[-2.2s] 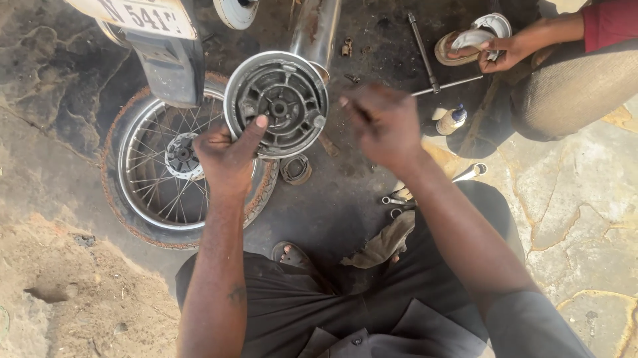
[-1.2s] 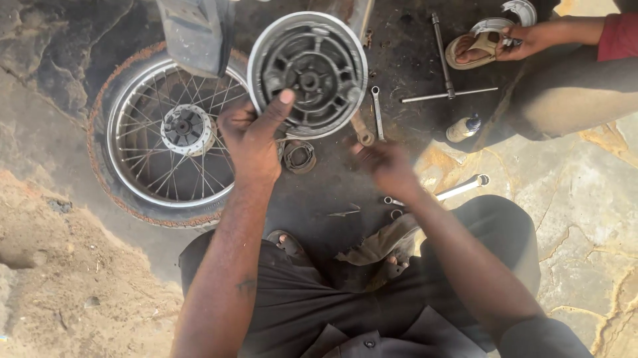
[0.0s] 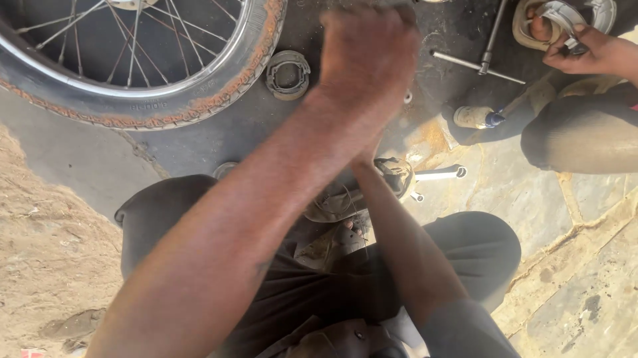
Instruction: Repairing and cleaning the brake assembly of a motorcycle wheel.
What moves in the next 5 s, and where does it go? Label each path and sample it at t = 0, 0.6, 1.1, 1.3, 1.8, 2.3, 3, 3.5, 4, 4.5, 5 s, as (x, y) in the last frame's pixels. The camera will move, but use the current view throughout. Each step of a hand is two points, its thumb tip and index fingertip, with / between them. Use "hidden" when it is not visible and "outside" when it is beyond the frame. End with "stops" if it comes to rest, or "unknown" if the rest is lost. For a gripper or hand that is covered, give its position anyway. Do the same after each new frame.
round metal brake backing plate: hidden hidden (442, 48) (493, 94) (494, 89) (443, 74) (458, 28) (449, 28) (442, 26) (442, 27) (478, 20)
white oil bottle with blue nozzle: (477, 117) (477, 117) (477, 117) (477, 117) (477, 117) (487, 94) (544, 43) (554, 40) (578, 33) (559, 37) (462, 84)
left hand: (390, 75)/(378, 21) (377, 70)/outside (432, 181)/(399, 161) (451, 180)/(460, 167) (523, 153)/(499, 96) (452, 112)/(442, 93) (461, 84)/(450, 85) (460, 78)/(445, 50) (452, 79)/(435, 47) (454, 79)/(439, 62) (479, 76)/(470, 51)
right hand: (375, 118)/(363, 109) (371, 132)/(360, 130) (488, 90)/(443, 117) (521, 163)/(471, 175) (534, 115)/(541, 109) (492, 94)/(499, 78) (590, 30)/(521, 31) (575, 31)/(525, 22) (567, 32)/(532, 30) (565, 23)/(517, 30) (450, 80)/(466, 86)

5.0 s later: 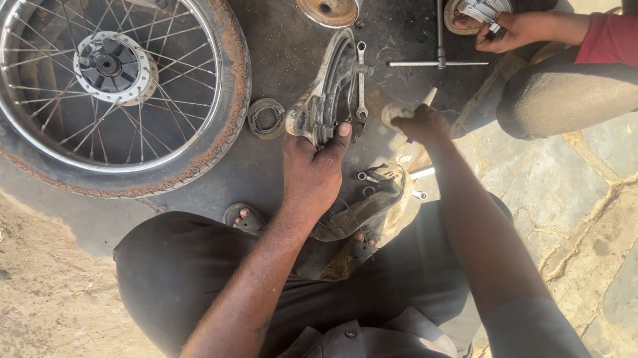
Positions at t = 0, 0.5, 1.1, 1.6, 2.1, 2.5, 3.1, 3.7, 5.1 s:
round metal brake backing plate: (332, 89) (319, 86) (303, 86) (331, 162) (377, 190) (381, 191) (339, 152) (334, 144) (370, 146)
white oil bottle with blue nozzle: (399, 116) (395, 142) (416, 151) hidden hidden hidden hidden hidden hidden
left hand: (346, 125)/(339, 109) (336, 121)/(338, 113) (313, 116)/(313, 107) (275, 97)/(283, 100) (361, 115)/(340, 155) (336, 105)/(340, 148) (286, 104)/(319, 106) (288, 116)/(319, 107) (359, 129)/(328, 151)
right hand: (392, 115)/(413, 115) (373, 122)/(393, 106) (306, 159)/(301, 153) (369, 158)/(355, 141) (411, 173)/(407, 155) (473, 202)/(453, 150) (336, 194)/(363, 130) (340, 168)/(372, 149) (377, 158)/(371, 131)

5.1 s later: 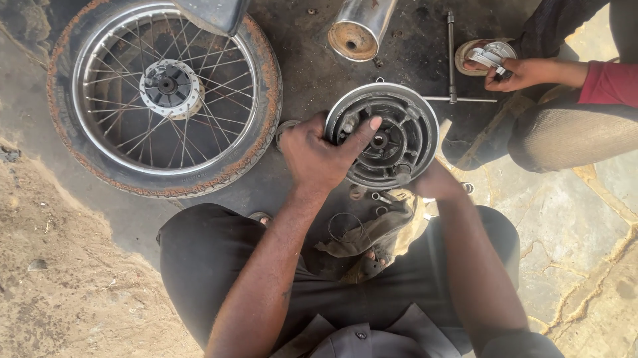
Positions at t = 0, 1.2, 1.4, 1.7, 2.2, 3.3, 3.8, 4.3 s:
round metal brake backing plate: (382, 136) (407, 246) (407, 242) (408, 237) (404, 233) (334, 151) (347, 177) (358, 167)
white oil bottle with blue nozzle: hidden (454, 145) (445, 170) (457, 177) (447, 160) (414, 150) stops
dirty brown rag: (371, 234) (371, 234) (371, 234) (371, 234) (371, 234) (371, 234) (366, 214) (381, 177)
left hand: (374, 119)/(348, 143) (368, 211)/(350, 200) (365, 203)/(351, 203) (369, 209)/(353, 196) (365, 216)/(348, 195) (337, 138)/(308, 155) (356, 171)/(328, 170) (355, 150)/(346, 160)
right hand: (386, 165)/(381, 142) (489, 139)/(441, 128) (473, 175)/(427, 155) (470, 197)/(444, 154) (460, 171)/(434, 137) (398, 213)/(392, 205) (401, 239)/(405, 236) (382, 190)/(383, 161)

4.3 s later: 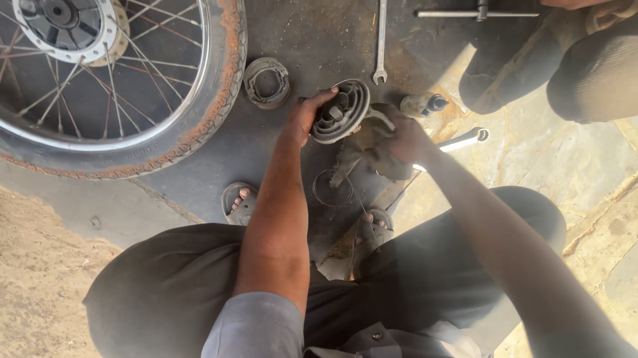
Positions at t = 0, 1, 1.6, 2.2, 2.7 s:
round metal brake backing plate: (340, 111) (344, 119) (355, 127) (339, 123) (330, 122)
dirty brown rag: (371, 149) (331, 161) (331, 165) (325, 172) (337, 193)
left hand: (335, 91)/(324, 99) (333, 104)/(322, 123) (346, 113)/(316, 124) (335, 106)/(307, 121) (331, 112)/(302, 111)
right hand: (370, 146)/(372, 105) (342, 142)/(336, 132) (349, 140)/(347, 134) (343, 143)/(334, 150) (324, 183)/(333, 183)

